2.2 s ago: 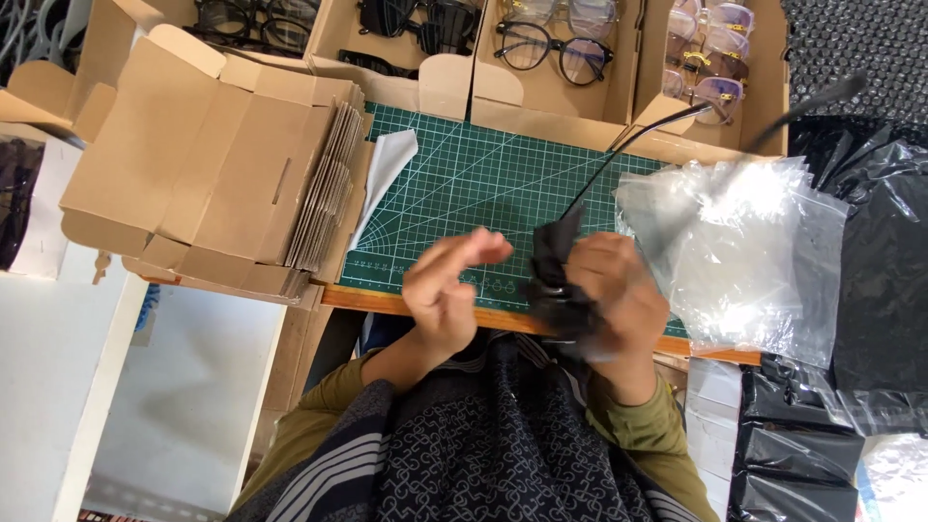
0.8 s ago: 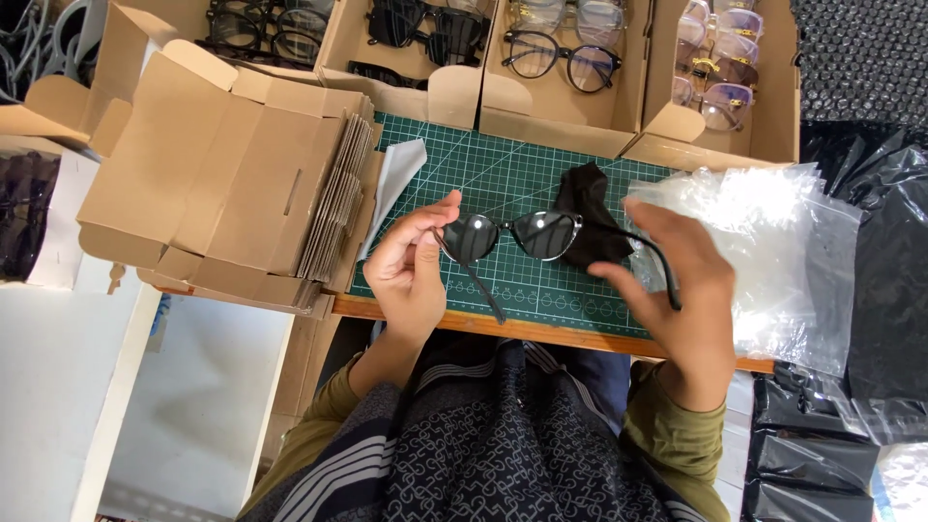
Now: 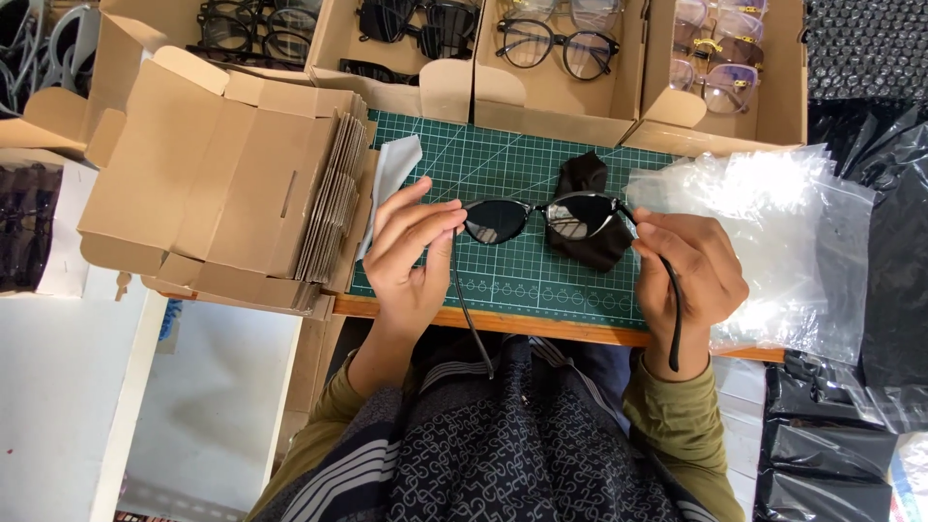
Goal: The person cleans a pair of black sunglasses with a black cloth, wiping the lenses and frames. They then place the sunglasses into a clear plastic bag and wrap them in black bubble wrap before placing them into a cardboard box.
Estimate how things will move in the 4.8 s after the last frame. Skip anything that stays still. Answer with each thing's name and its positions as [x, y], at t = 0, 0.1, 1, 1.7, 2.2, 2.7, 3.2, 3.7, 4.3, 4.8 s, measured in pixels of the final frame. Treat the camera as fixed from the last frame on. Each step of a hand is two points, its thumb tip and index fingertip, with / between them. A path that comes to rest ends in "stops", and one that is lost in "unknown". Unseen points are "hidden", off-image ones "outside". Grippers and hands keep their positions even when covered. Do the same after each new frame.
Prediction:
black sunglasses: [538, 216] [536, 225] [543, 258] [528, 210] [527, 211] [536, 239] [566, 260] [588, 229] [730, 221] [790, 209]
left hand: [454, 221]/[465, 215] [452, 222]/[463, 216] [451, 230]/[469, 223] [448, 221]/[451, 207] [446, 230]/[454, 225] [478, 248]/[486, 252] [508, 257]/[522, 255] [560, 248]/[573, 241] [811, 103]/[866, 46] [815, 95]/[830, 85]
right hand: [633, 234]/[632, 225] [633, 229]/[640, 220] [624, 208]/[628, 155] [617, 219]/[621, 202] [629, 255]/[606, 220] [544, 253]/[544, 239] [554, 261]/[574, 250] [594, 264]/[605, 242] [725, 228]/[737, 216] [780, 226]/[796, 222]

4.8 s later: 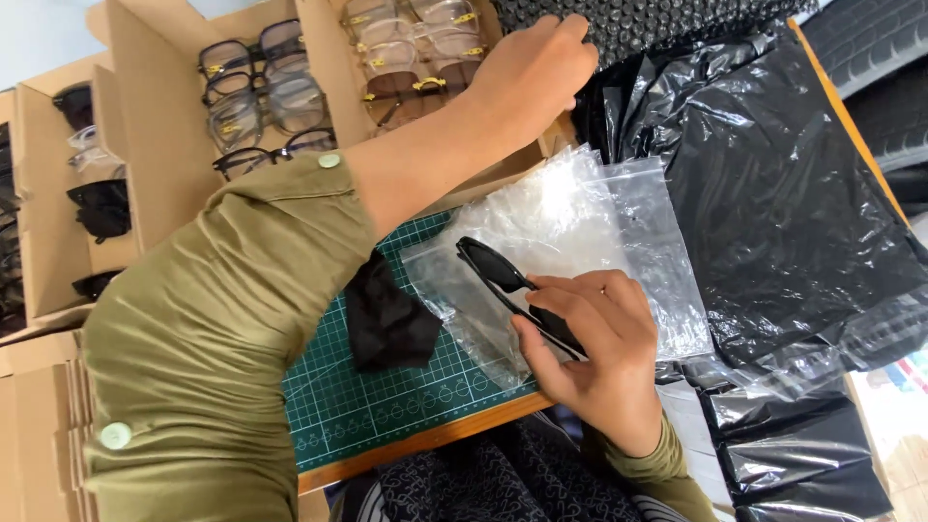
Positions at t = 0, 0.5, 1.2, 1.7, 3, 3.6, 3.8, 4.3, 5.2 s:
black sunglasses: [519, 294] [620, 300] [644, 327] [551, 437] [463, 363] [380, 459] outside [456, 502] [540, 330]
clear plastic zip bag: [648, 254] [634, 237] [678, 192] [409, 430] [444, 376] [435, 414] [429, 452] [519, 422] [547, 315]
left hand: [563, 92]/[567, 81] [579, 203]/[579, 178] [656, 167]/[645, 160] [368, 439]/[408, 429] [398, 418]/[389, 379] [393, 479]/[381, 430] [393, 479]/[385, 443] [460, 456]/[451, 441] [555, 83]/[570, 92]
right hand: [517, 318]/[530, 307] [619, 311]/[637, 309] [640, 345]/[661, 343] [585, 485]/[597, 439] [477, 365]/[508, 328] [422, 471]/[428, 421] [410, 502]/[422, 445] [518, 445]/[591, 383] [543, 310]/[565, 262]

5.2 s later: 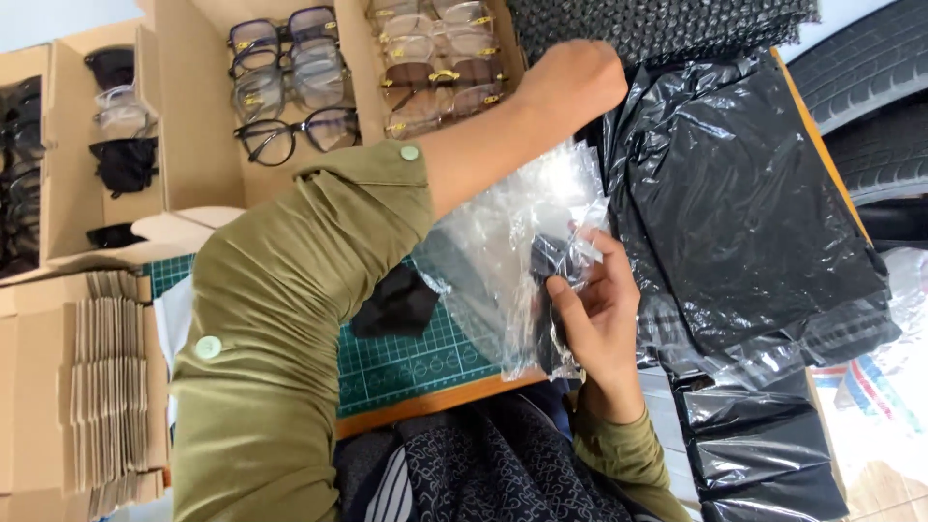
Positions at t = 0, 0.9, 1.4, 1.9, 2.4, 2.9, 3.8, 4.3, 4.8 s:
black sunglasses: [550, 297] [565, 299] [476, 351] [359, 400] [327, 390] [336, 391] [371, 408] hidden hidden
clear plastic zip bag: [554, 290] [578, 276] [479, 327] [344, 395] [321, 389] [333, 384] [368, 405] hidden hidden
black bubble wrap sheet: [652, 32] [508, 161] [386, 270] [399, 260] [384, 262] [382, 263] [396, 270] [416, 285] [401, 282]
right hand: [554, 278]/[578, 235] [579, 295]/[617, 237] [494, 344]/[516, 285] [364, 398]/[357, 356] [331, 402]/[322, 346] [378, 416]/[368, 387] [420, 429]/[421, 416] [462, 366]/[464, 354] [413, 424]/[414, 388]

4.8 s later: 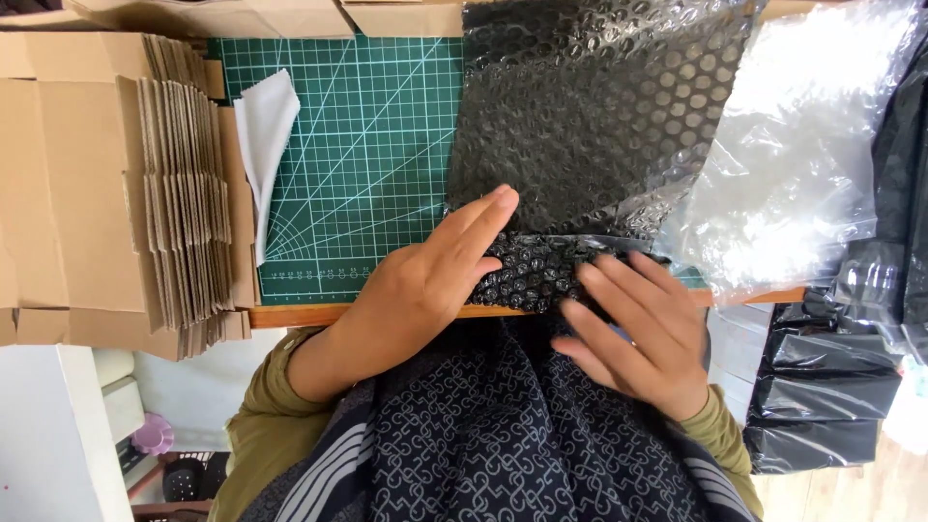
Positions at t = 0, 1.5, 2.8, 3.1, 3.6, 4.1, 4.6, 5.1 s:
black bubble wrap sheet: [587, 160] [521, 177] [488, 203] [483, 207] [456, 234] [443, 236] [433, 203] [275, 144]
left hand: [499, 260]/[506, 200] [453, 250]/[411, 203] [425, 244]/[413, 225] [421, 233]/[404, 214] [404, 282]/[400, 244] [356, 237]/[342, 196] [396, 267]/[384, 225] [315, 251]/[269, 224]
right hand: [556, 338]/[577, 302] [576, 237]/[635, 216] [547, 228]/[559, 223] [544, 214]/[554, 219] [506, 290]/[509, 234] [530, 217]/[539, 204] [514, 247]/[518, 217] [227, 258]/[167, 273]

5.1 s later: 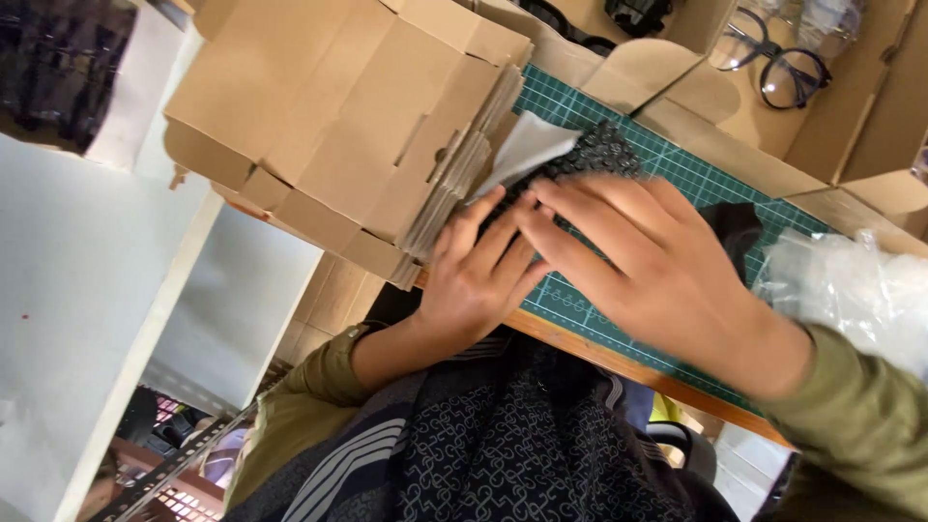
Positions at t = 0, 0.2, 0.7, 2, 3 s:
black bubble wrap sheet: [577, 162] [596, 151] [600, 137] [555, 198] [555, 198]
flat unfolded cardboard box: [331, 109] [331, 109] [358, 126] [789, 275] [684, 294]
left hand: [553, 251]/[544, 215] [524, 233]/[524, 244] [508, 239]/[516, 237] [582, 345]/[546, 308] [577, 373]/[636, 274]
right hand: [554, 227]/[531, 216] [471, 187]/[418, 162] [470, 160]/[497, 204] [689, 392]/[686, 391] [753, 453]/[793, 333]

